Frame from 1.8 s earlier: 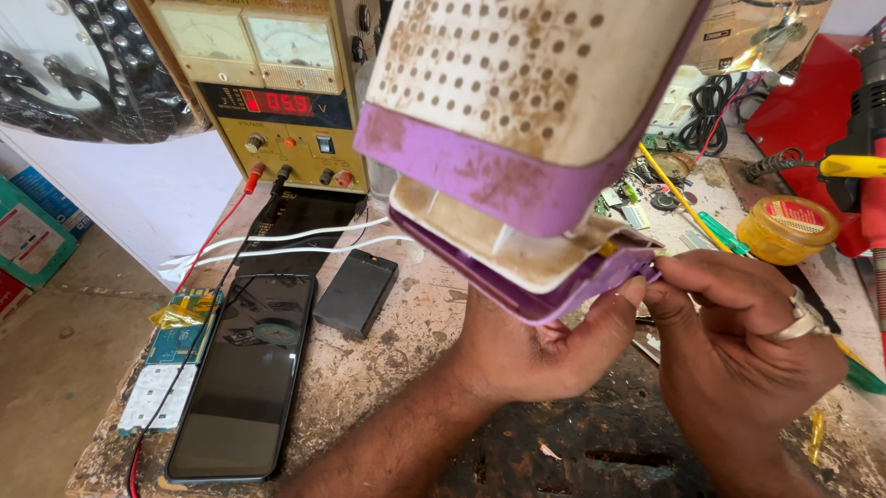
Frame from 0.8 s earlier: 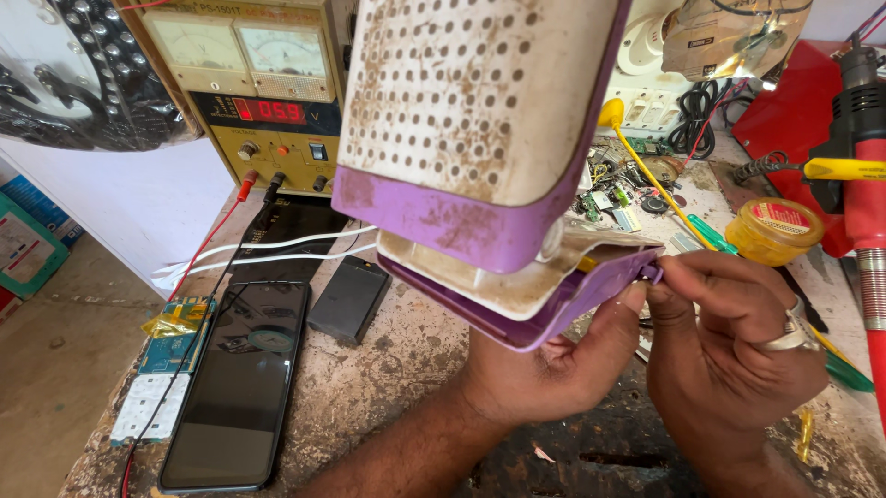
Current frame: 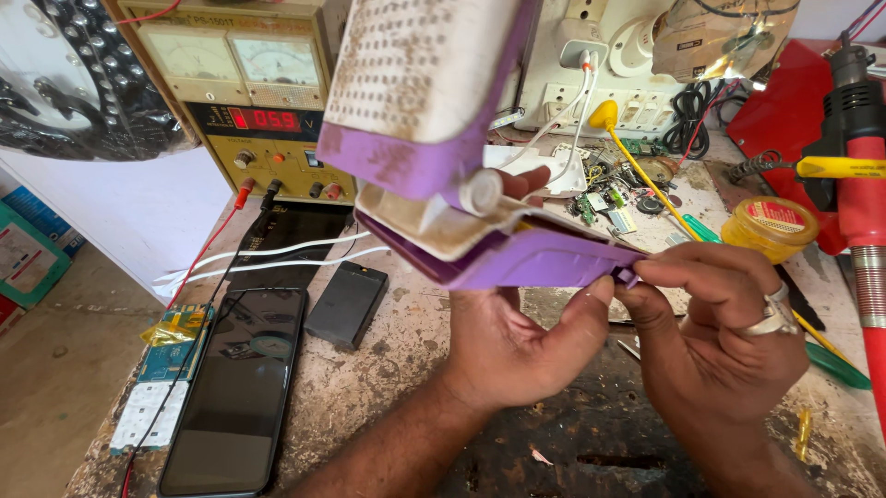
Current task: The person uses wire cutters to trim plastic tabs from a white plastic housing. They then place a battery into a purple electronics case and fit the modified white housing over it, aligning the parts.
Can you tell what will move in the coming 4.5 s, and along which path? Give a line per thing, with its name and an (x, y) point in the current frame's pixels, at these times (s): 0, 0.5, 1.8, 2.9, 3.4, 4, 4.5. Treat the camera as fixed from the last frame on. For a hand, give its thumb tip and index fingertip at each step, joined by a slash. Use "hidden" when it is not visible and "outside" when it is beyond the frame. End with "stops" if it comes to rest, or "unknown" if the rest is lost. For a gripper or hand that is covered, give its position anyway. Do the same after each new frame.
purple and white folding lamp case: (464, 208) (492, 171) (473, 208) (535, 194) (531, 199) (503, 190) (514, 217)
left hand: (591, 299)/(560, 229) (594, 270)/(469, 165) (584, 284)/(511, 190) (599, 299)/(576, 216) (627, 295)/(590, 224) (578, 253)/(487, 169) (543, 265)/(541, 194)
right hand: (629, 292)/(655, 272) (648, 278)/(677, 266) (615, 297)/(630, 277) (632, 297)/(644, 282) (618, 299)/(622, 234) (587, 312)/(596, 237) (571, 310)/(571, 252)

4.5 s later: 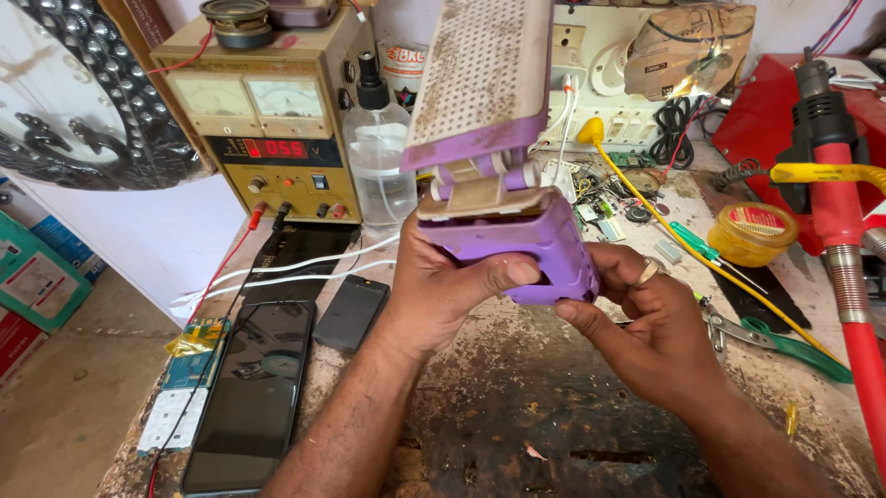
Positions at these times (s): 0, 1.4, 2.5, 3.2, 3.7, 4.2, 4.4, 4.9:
purple and white folding lamp case: (501, 228) (579, 246) (594, 266) (581, 263) (590, 263) (567, 247) (572, 247) (577, 245)
left hand: (525, 270)/(523, 206) (594, 274)/(569, 196) (603, 311)/(587, 198) (598, 296)/(585, 210) (600, 294)/(588, 211) (588, 270)/(566, 196) (588, 270)/(563, 192) (581, 279)/(575, 240)
right hand: (561, 313)/(559, 259) (614, 285)/(641, 210) (661, 290)/(646, 223) (653, 277)/(633, 218) (654, 280)/(651, 220) (608, 288)/(596, 246) (612, 287)/(600, 247) (621, 288)/(612, 242)

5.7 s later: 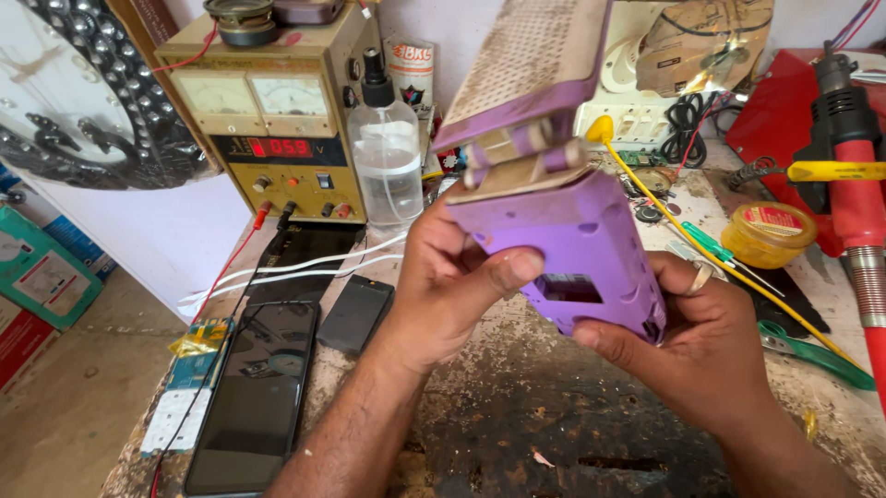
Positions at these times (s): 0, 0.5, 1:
purple and white folding lamp case: (547, 221) (542, 246) (586, 262)
left hand: (529, 261)/(526, 196) (514, 294)/(516, 208) (580, 302)/(567, 241)
right hand: (585, 338)/(590, 271) (583, 338)/(599, 276) (579, 351)/(579, 308)

